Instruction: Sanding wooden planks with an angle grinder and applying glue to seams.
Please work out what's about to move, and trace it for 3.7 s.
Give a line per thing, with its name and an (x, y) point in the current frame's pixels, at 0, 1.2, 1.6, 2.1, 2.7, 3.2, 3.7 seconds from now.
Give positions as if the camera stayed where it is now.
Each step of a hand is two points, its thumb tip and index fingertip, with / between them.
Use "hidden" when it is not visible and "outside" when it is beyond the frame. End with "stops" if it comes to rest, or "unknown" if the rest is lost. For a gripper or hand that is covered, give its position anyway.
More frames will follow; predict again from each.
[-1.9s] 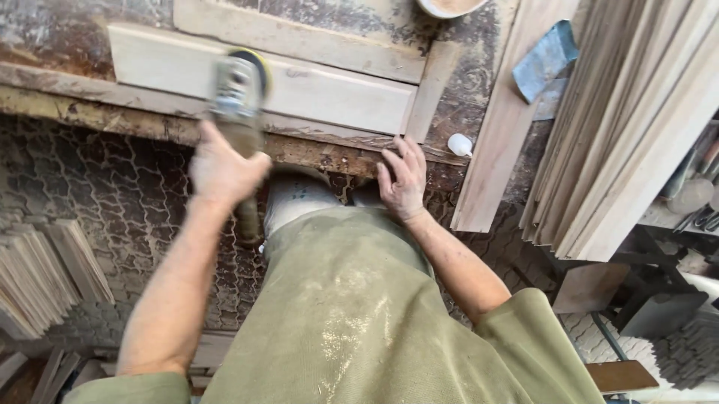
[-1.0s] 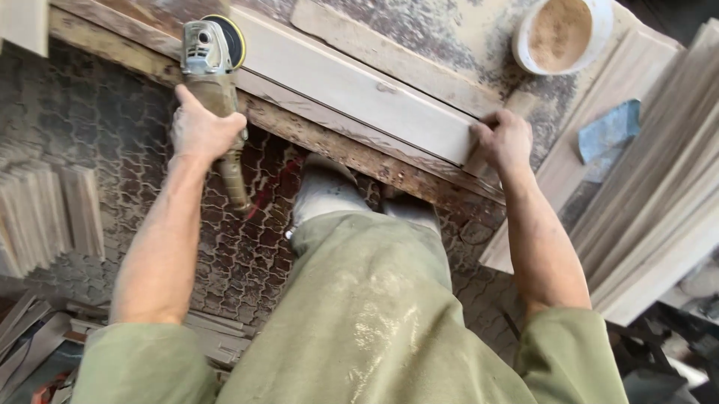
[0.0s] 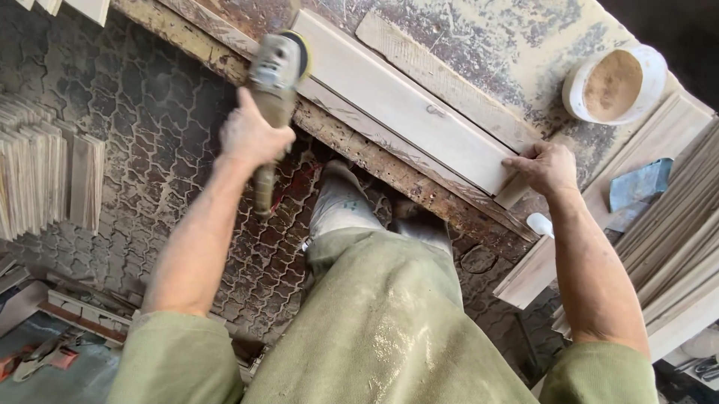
angle grinder with yellow disc: (272, 103) (460, 203) (331, 141) (386, 180) (301, 105) (462, 213) (283, 121)
left hand: (288, 135)/(251, 100) (439, 223)/(442, 194) (334, 167)/(311, 135) (377, 205)/(368, 168) (313, 133)/(280, 98) (443, 233)/(443, 205) (293, 147)/(257, 112)

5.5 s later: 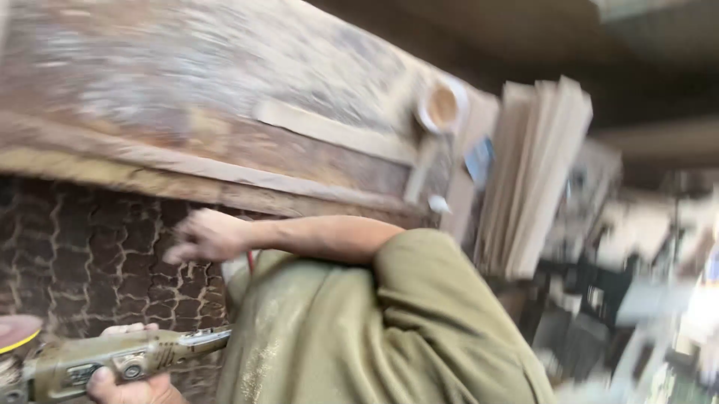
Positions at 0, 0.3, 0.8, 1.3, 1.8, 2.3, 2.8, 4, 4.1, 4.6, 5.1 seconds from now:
angle grinder with yellow disc: (95, 365) (146, 301) (233, 277) (213, 305) (126, 346) (133, 274) (193, 196) (309, 230) (287, 229) (155, 249) (140, 162)
pinkish wooden plank: (553, 180) (553, 180) (578, 247) (428, 233) (320, 189) (304, 177) (322, 190) stops
left hand: (109, 369)/(126, 336) (152, 302)/(169, 276) (238, 281)/(241, 257) (220, 315)/(221, 286) (141, 354)/(138, 327) (168, 273)/(129, 257) (206, 210)/(178, 196) (322, 247)/(302, 226) (304, 243)/(277, 222) (185, 277)/(181, 205) (156, 171)/(108, 144)
right hand: (179, 260)/(191, 255) (465, 226)/(478, 207) (521, 273)/(568, 272) (430, 283)/(444, 247) (331, 214)/(334, 185) (333, 207)/(341, 177) (373, 237)/(383, 215) (349, 298)/(339, 269) (309, 313)/(295, 266) (258, 335)/(220, 308) (375, 282)/(371, 268)

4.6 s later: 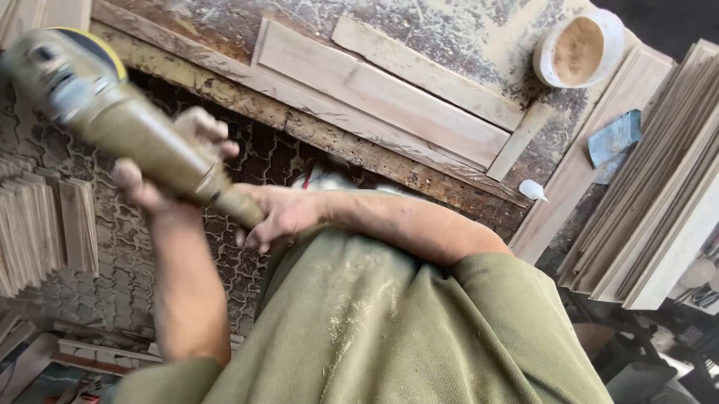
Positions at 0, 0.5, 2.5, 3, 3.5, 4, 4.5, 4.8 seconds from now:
angle grinder with yellow disc: (133, 135) (174, 55) hidden hidden hidden hidden (482, 108) (482, 108)
small white glue bottle: (531, 190) (531, 190) (503, 206) (503, 197) (463, 153) (493, 88) (511, 94) (512, 98)
folded blue sandpaper: (615, 137) (615, 137) (615, 137) (615, 137) (648, 151) (646, 151) (521, 163) (516, 161)
left hand: (148, 167)/(159, 88) (190, 64)/(140, 30) (504, 214)/(493, 210) (500, 199)/(493, 209) (466, 155)/(457, 166) (496, 96)/(488, 94) (511, 102)/(505, 96) (513, 103)/(506, 100)
right hand: (259, 243)/(225, 210) (421, 212)/(420, 197) (652, 98)/(636, 106) (587, 165)/(589, 179) (608, 161)/(645, 143) (635, 150)/(648, 133) (494, 177)/(516, 155) (495, 168)/(517, 150)

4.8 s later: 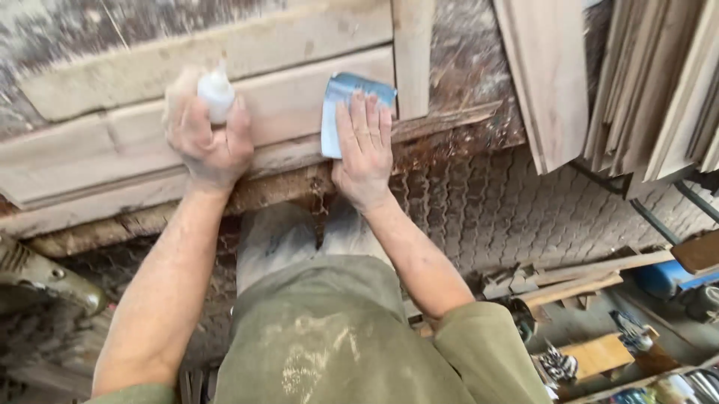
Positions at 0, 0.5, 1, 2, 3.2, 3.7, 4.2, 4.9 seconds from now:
small white glue bottle: (216, 94) (208, 103) (203, 118) (196, 122) (336, 140) (188, 87) (185, 75) (173, 90)
folded blue sandpaper: (354, 110) (356, 95) (353, 110) (345, 181) (459, 99) (315, 164) (500, 31) (416, 89)
left hand: (235, 90)/(224, 94) (224, 99)/(212, 96) (219, 110)/(209, 115) (214, 108)/(203, 108) (333, 152)/(319, 171) (204, 90)/(199, 96) (219, 78)/(202, 71) (218, 85)/(194, 77)
right hand: (348, 126)/(344, 96) (329, 121)/(332, 92) (348, 130)/(341, 99) (347, 190)/(339, 171) (459, 98)/(479, 66) (334, 162)/(321, 147) (495, 45)/(508, 13) (408, 106)/(412, 79)

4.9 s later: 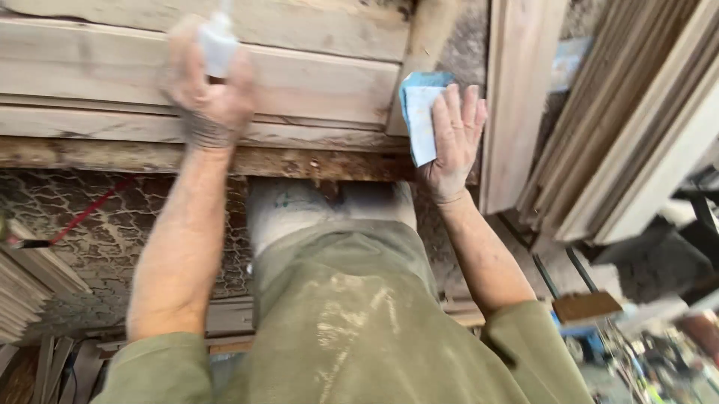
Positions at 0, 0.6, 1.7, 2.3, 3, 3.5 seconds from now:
small white glue bottle: (218, 45) (266, 163) (77, 110) (293, 150) (468, 121) (468, 121)
folded blue sandpaper: (425, 112) (589, 26) outside (543, 50) (543, 50) (571, 43)
left hand: (246, 48)/(222, 29) (288, 158)/(275, 151) (108, 105)/(117, 110) (316, 150)/(299, 134) (380, 120)/(363, 111) outside
right hand: (414, 125)/(432, 105) (530, 87)/(543, 54) (491, 87)/(537, 36) (355, 168)/(363, 123) (508, 109)/(538, 85) (561, 74)/(610, 20)

